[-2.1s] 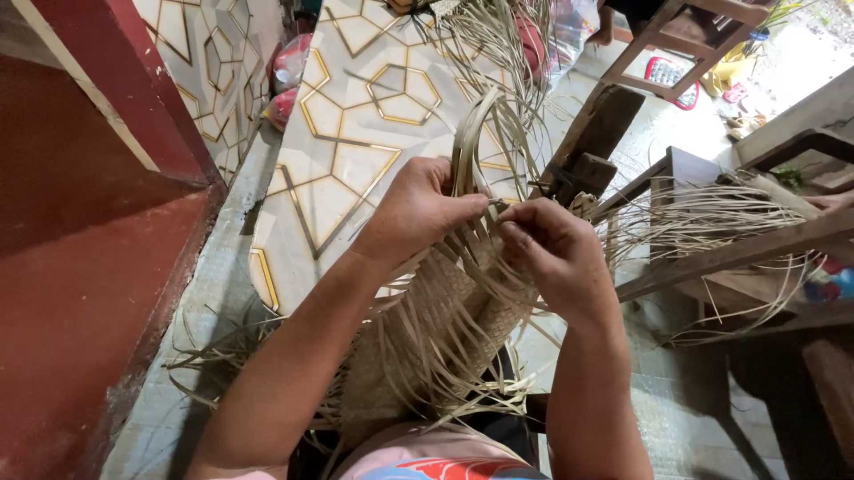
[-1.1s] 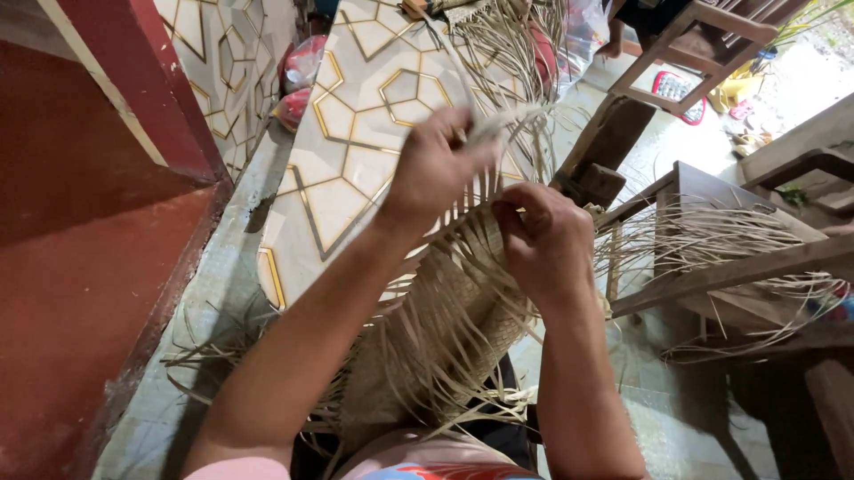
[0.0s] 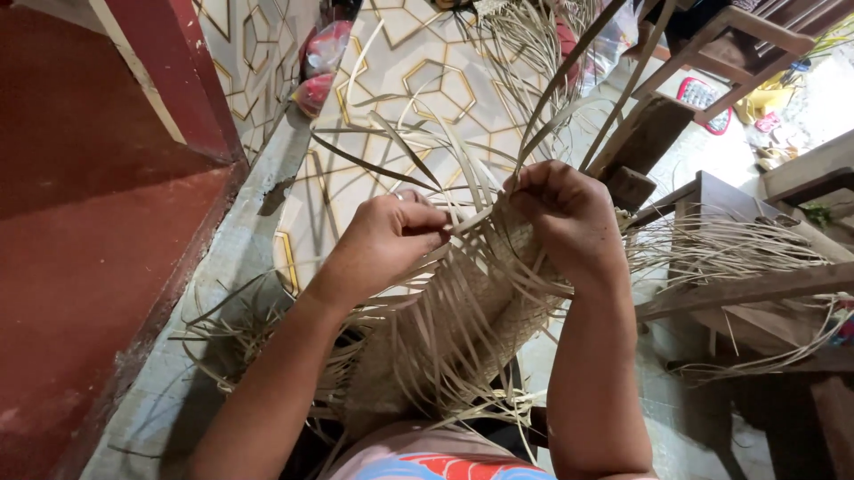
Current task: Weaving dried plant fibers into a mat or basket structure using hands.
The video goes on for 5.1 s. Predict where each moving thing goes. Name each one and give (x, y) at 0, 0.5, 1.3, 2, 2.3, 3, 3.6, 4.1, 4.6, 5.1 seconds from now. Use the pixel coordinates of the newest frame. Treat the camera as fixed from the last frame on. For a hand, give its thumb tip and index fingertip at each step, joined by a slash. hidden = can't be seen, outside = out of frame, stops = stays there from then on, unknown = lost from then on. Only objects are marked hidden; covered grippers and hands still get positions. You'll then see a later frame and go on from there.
partly woven straw mat with loose strands: (447, 313) (455, 316) (478, 322) (480, 316) (462, 325) (460, 320) (468, 323) stops
left hand: (442, 239)/(461, 224) (469, 239)/(463, 243) (465, 235)/(470, 233) (471, 232)/(478, 231) (465, 232)/(465, 230) (464, 233)/(468, 223) (483, 229)/(488, 226) (489, 227)/(492, 227) (500, 211)/(496, 234) (503, 221)/(507, 226)
right hand: (506, 201)/(507, 191) (508, 200)/(508, 185) (455, 234)/(470, 221) (562, 268)/(583, 245) (484, 249)/(487, 254) (484, 251)/(497, 256) (496, 254)/(492, 251) (488, 199)/(496, 201) (552, 253)/(567, 248) (522, 243)/(524, 268)

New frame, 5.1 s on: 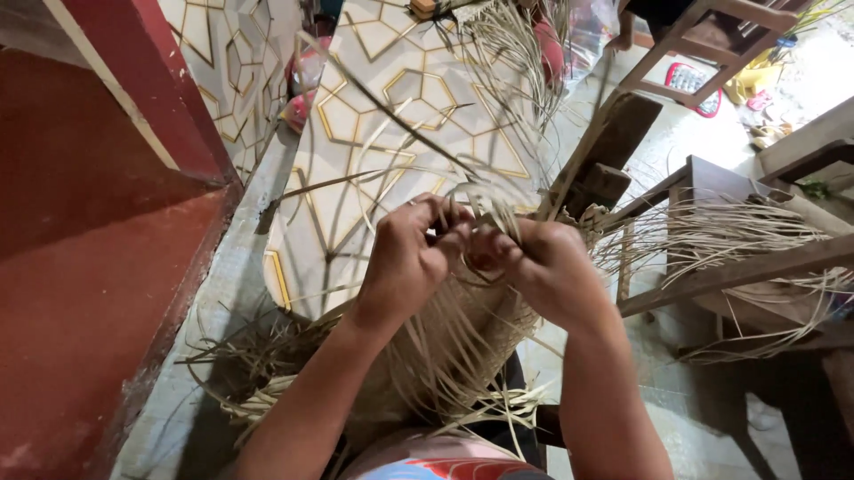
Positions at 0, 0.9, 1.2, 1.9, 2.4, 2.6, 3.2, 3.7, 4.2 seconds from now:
partly woven straw mat with loose strands: (444, 324) (449, 319) (451, 318) (451, 315) (456, 315) (454, 313) (453, 309) (454, 316) (451, 318)
left hand: (473, 227)/(477, 232) (478, 225)/(473, 228) (486, 219)/(483, 214) (486, 207)/(487, 220) (485, 226)/(485, 225) (484, 215)/(493, 219) (495, 211)/(476, 226) (490, 218)/(479, 232) (491, 199)/(487, 204)
right hand: (493, 247)/(498, 271) (494, 259)/(499, 261) (532, 246)/(539, 238) (496, 230)/(487, 238) (485, 212)/(501, 214) (489, 199)/(514, 196) (509, 253)/(509, 256) (485, 197)/(496, 193) (516, 264)/(510, 266)

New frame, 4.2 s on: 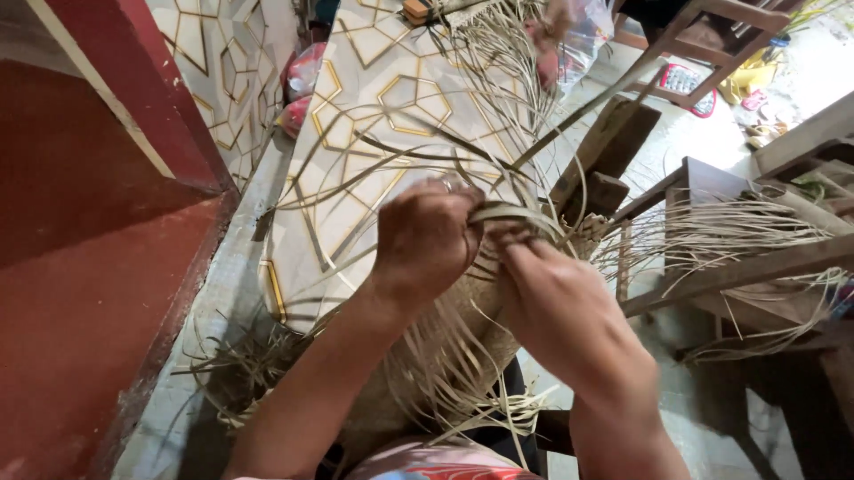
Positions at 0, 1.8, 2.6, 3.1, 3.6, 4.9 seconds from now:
partly woven straw mat with loose strands: (444, 327) (457, 318) (463, 328) (473, 325) stops
left hand: (483, 205)/(480, 211) (526, 423)/(547, 384) (529, 214)/(515, 203) (508, 152)/(492, 143) (534, 189)/(526, 186) (498, 206)/(509, 212)
right hand: (509, 272)/(503, 273) (559, 216)/(552, 198) (526, 226)/(522, 219) (517, 223)/(523, 221) (525, 220)/(520, 214) (530, 220)/(525, 215)

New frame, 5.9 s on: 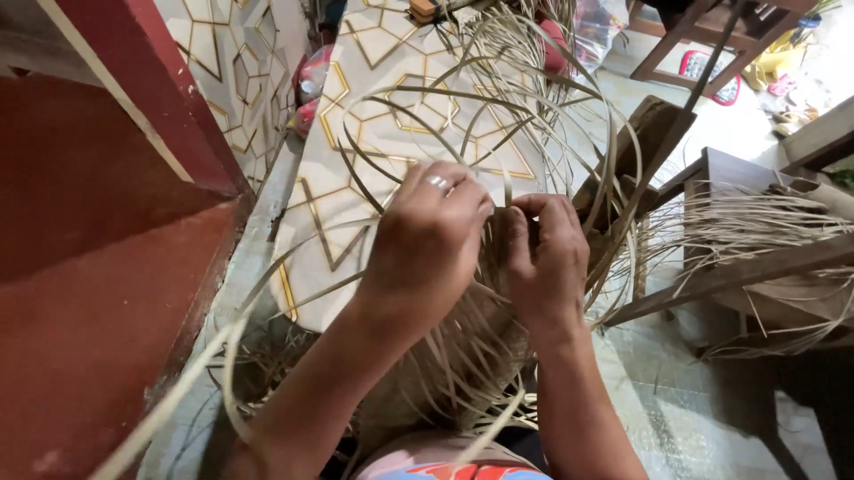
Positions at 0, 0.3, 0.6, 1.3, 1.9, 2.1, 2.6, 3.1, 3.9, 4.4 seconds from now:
partly woven straw mat with loose strands: (443, 333) (461, 333) (465, 334) (464, 340) (463, 336) (461, 331) stops
left hand: (487, 207)/(479, 205) (474, 212)/(419, 251) (529, 241)/(490, 247) (528, 232)/(465, 243) (509, 229)/(505, 235) (505, 212)/(489, 233) (479, 241)/(454, 225) (448, 251)/(438, 233) (436, 266)/(428, 268) (453, 254)/(445, 263)
right hand: (516, 210)/(517, 206) (518, 220)/(517, 216) (518, 218)/(517, 220) (508, 249)/(505, 247) (547, 192)/(545, 186) (558, 253)/(548, 247) (505, 216)/(506, 209) (498, 215)/(495, 215) (500, 219)/(500, 218) (506, 219)/(506, 224)

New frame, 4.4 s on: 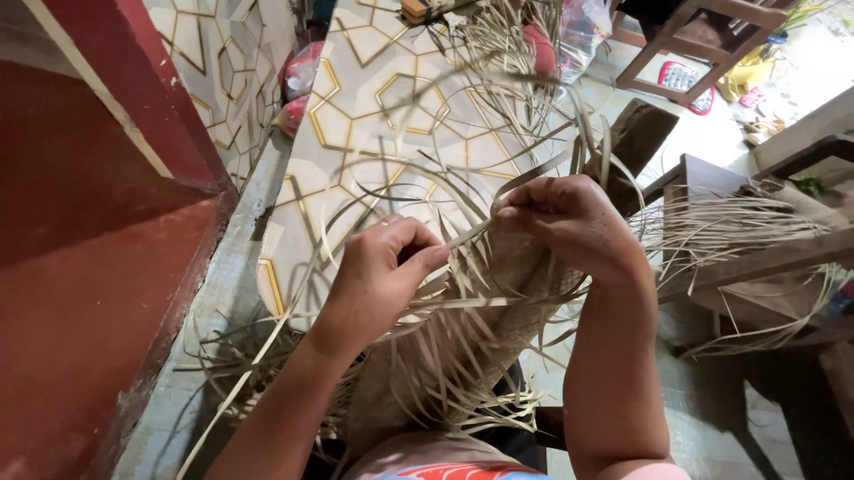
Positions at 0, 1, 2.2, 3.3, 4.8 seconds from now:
left hand: (450, 249)/(442, 258) (430, 259)/(435, 240) (423, 258)/(419, 259) (453, 253)/(441, 235) (453, 254)/(451, 257)
right hand: (502, 215)/(501, 220) (523, 223)/(517, 223) (526, 232)/(522, 224) (525, 232)/(518, 223) (492, 212)/(497, 219)

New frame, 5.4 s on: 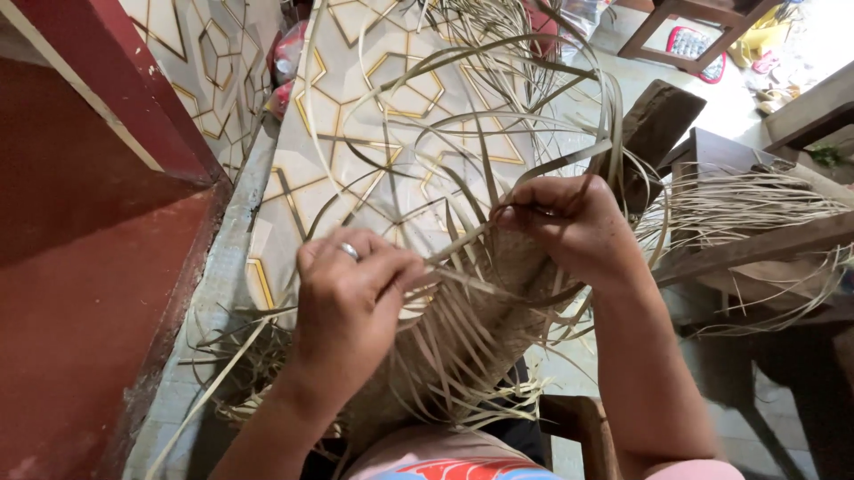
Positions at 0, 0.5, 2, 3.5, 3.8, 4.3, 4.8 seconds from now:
partly woven straw mat with loose strands: (450, 327) (460, 325) (451, 332) (472, 353) (480, 360) (472, 357) (463, 349)
left hand: (426, 269)/(417, 258) (450, 243)/(443, 237) (467, 271)/(449, 269) (460, 246)/(457, 246) (480, 269)/(479, 258) (467, 266)/(466, 259) (464, 265)/(467, 257)
right hand: (501, 218)/(502, 214) (556, 190)/(539, 177) (439, 217)/(446, 216) outside/(522, 441) (634, 409)/(619, 374) (595, 101)/(642, 132) (589, 220)/(598, 192)

